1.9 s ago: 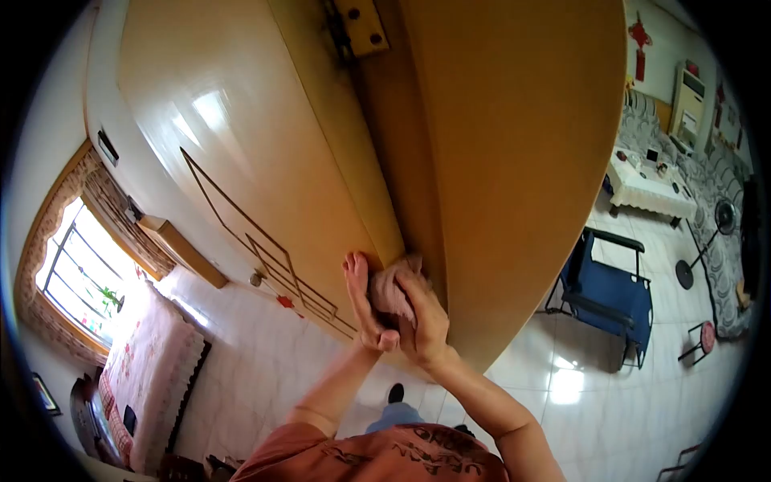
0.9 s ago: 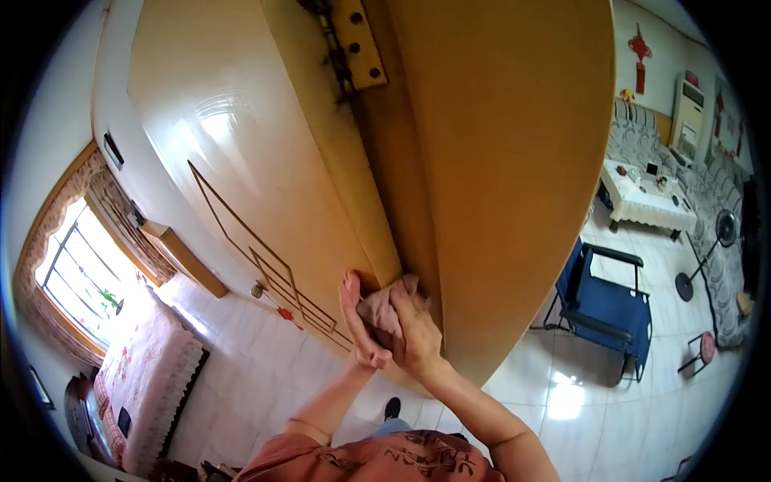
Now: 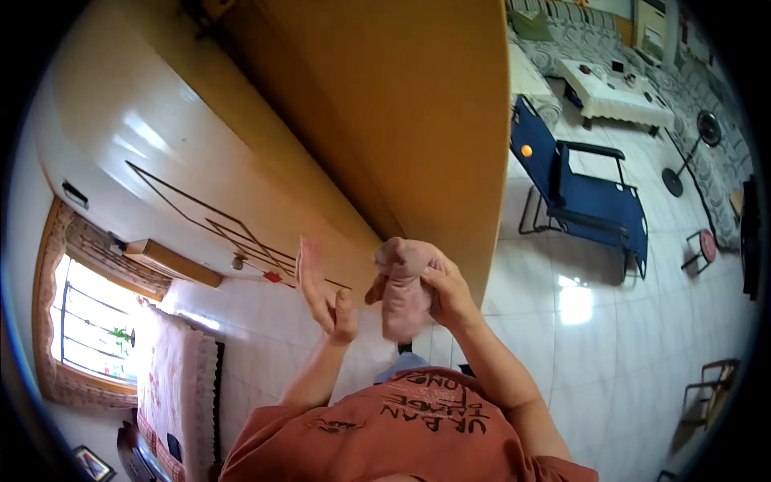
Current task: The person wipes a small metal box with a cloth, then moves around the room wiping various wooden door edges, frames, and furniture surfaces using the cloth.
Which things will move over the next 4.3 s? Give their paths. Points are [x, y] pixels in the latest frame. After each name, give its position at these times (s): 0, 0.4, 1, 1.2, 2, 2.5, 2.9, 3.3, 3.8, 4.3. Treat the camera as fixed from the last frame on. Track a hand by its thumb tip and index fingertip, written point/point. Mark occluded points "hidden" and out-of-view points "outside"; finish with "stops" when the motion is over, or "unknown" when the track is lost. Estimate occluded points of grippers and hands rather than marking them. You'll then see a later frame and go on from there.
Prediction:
pink cleaning cloth: [404, 283] [433, 304] [373, 252] [346, 228] [396, 267] [401, 274] [428, 328] [415, 282] stops
left hand: [348, 297]/[302, 245] [427, 321]/[405, 265] [372, 278]/[389, 266] [366, 259]/[366, 245] [404, 294]/[406, 287] [409, 297]/[416, 292] [428, 334]/[449, 307] [380, 306]/[399, 304] [367, 296]/[378, 285] [382, 296]/[389, 287]
right hand: [421, 268]/[402, 244] [435, 281]/[418, 267] [466, 342]/[477, 322] [464, 361]/[477, 344] [511, 404]/[524, 390] [486, 377]/[493, 365] [437, 314]/[434, 305] [411, 286]/[416, 283] [414, 295]/[416, 285] [409, 300]/[415, 285]

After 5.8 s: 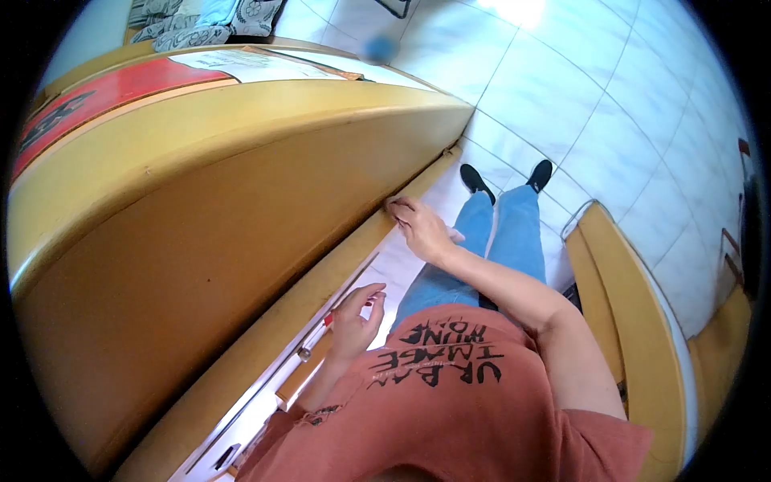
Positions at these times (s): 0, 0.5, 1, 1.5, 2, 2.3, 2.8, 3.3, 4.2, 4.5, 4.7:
pink cleaning cloth: [399, 210] [387, 259] [440, 233] [442, 206] [420, 182] [405, 201] [404, 203] [400, 207] [444, 169] [437, 170] [450, 160]
left hand: [378, 297]/[380, 284] [382, 295]/[380, 288] [378, 301]/[380, 290] [406, 316]/[408, 305] [423, 266]/[434, 247] [430, 269]/[429, 256] [462, 252]/[455, 227] [464, 252]/[457, 220] [459, 253]/[453, 224] stops
right hand: [394, 231]/[380, 212] [391, 245]/[370, 231] [451, 225]/[446, 191] [442, 200]/[448, 182] [425, 190]/[415, 180] [417, 217]/[402, 207] [415, 218]/[405, 208] [414, 223]/[399, 208] [448, 176]/[440, 169] [448, 179]/[439, 171] [450, 165]/[446, 160]

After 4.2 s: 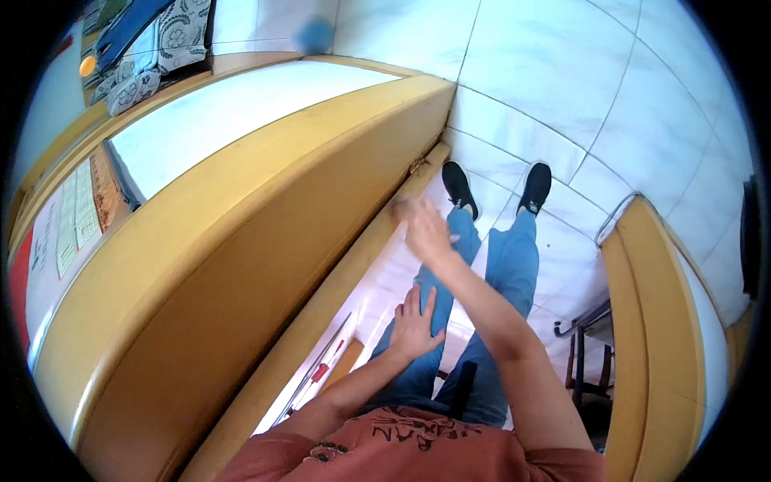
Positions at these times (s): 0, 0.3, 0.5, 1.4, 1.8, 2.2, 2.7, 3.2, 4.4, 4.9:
pink cleaning cloth: [405, 208] [390, 216] [418, 186] [408, 269] [435, 201] [382, 217] [380, 219] [288, 345] [342, 279] [420, 427]
left hand: [441, 328]/[431, 287] [439, 330]/[429, 292] [439, 330]/[430, 288] [445, 328]/[435, 293] [441, 326]/[431, 284] [441, 329]/[432, 288] [440, 324]/[433, 287] [442, 326]/[434, 285] [441, 322]/[433, 282] [421, 343]/[418, 319]
right hand: [412, 221]/[399, 210] [411, 226]/[395, 216] [418, 195]/[411, 186] [423, 251]/[420, 224] [447, 189]/[455, 164] [388, 222]/[383, 205] [388, 223]/[385, 213] [303, 361]/[305, 353] [311, 330]/[312, 326] [422, 412]/[412, 394]

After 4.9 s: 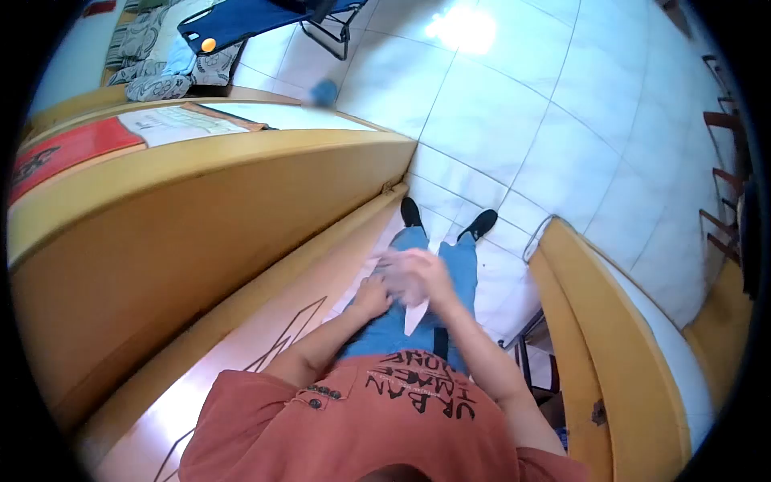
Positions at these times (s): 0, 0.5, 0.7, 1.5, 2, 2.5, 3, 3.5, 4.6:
pink cleaning cloth: [404, 283] [525, 276] [504, 275] [428, 209] [399, 194] [401, 188] [397, 190] [399, 188] [404, 186]
left hand: [390, 292]/[388, 275] [388, 257]/[386, 250] [366, 237]/[369, 229] [407, 246]/[402, 228] [405, 233]/[399, 225] [387, 244]/[376, 226] [391, 254]/[372, 229] stops
right hand: [405, 263]/[398, 256] [543, 259]/[527, 250] [520, 262]/[511, 254] [427, 205]/[430, 200] [400, 195]/[396, 194] [402, 191]/[399, 191] [401, 196]/[395, 190] [402, 190]/[398, 188] [403, 190]/[401, 186]

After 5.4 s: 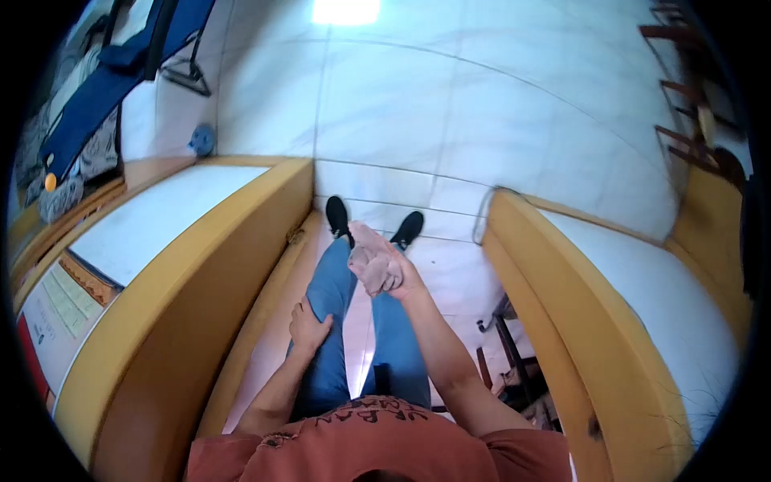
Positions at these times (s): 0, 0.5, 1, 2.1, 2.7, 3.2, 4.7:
pink cleaning cloth: [373, 260] [391, 389] [420, 420] [503, 422] [568, 428] [601, 389] [620, 414]
left hand: [327, 314]/[303, 294] [407, 360]/[417, 338] [435, 451]/[449, 389] [518, 422]/[525, 405] [590, 424]/[588, 413] [604, 389]/[609, 375] [626, 402]/[625, 405]
right hand: [383, 245]/[370, 231] [421, 359]/[402, 352] [451, 420]/[457, 375] unknown

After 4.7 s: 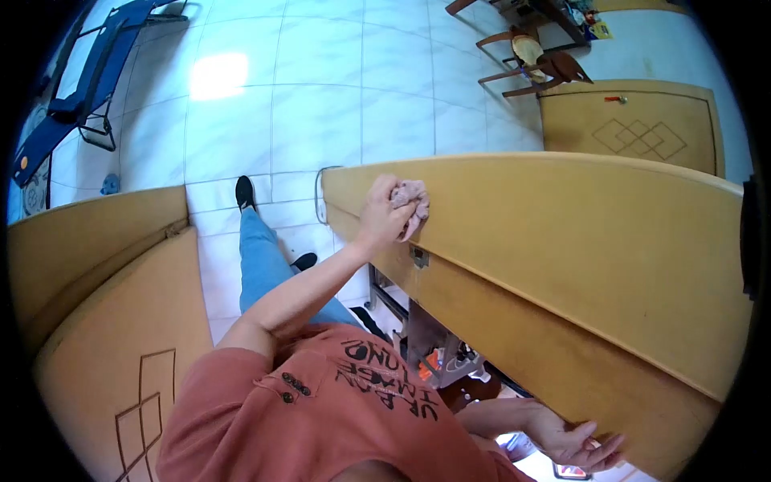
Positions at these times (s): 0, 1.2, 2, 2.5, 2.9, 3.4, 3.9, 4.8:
pink cleaning cloth: [411, 206] [436, 254] [541, 284] [346, 258] [426, 240] hidden [660, 347] [401, 240]
left hand: [400, 187]/[398, 188] [436, 249]/[435, 232] [532, 279]/[540, 269] [351, 252]/[346, 245] [431, 240]/[426, 225] unknown
right hand: [595, 427]/[620, 425] [594, 426]/[613, 418] [593, 419]/[607, 413] [600, 427]/[614, 416] [594, 420]/[604, 409] [595, 417]/[601, 410] [588, 417]/[601, 412] [588, 426]/[614, 423]

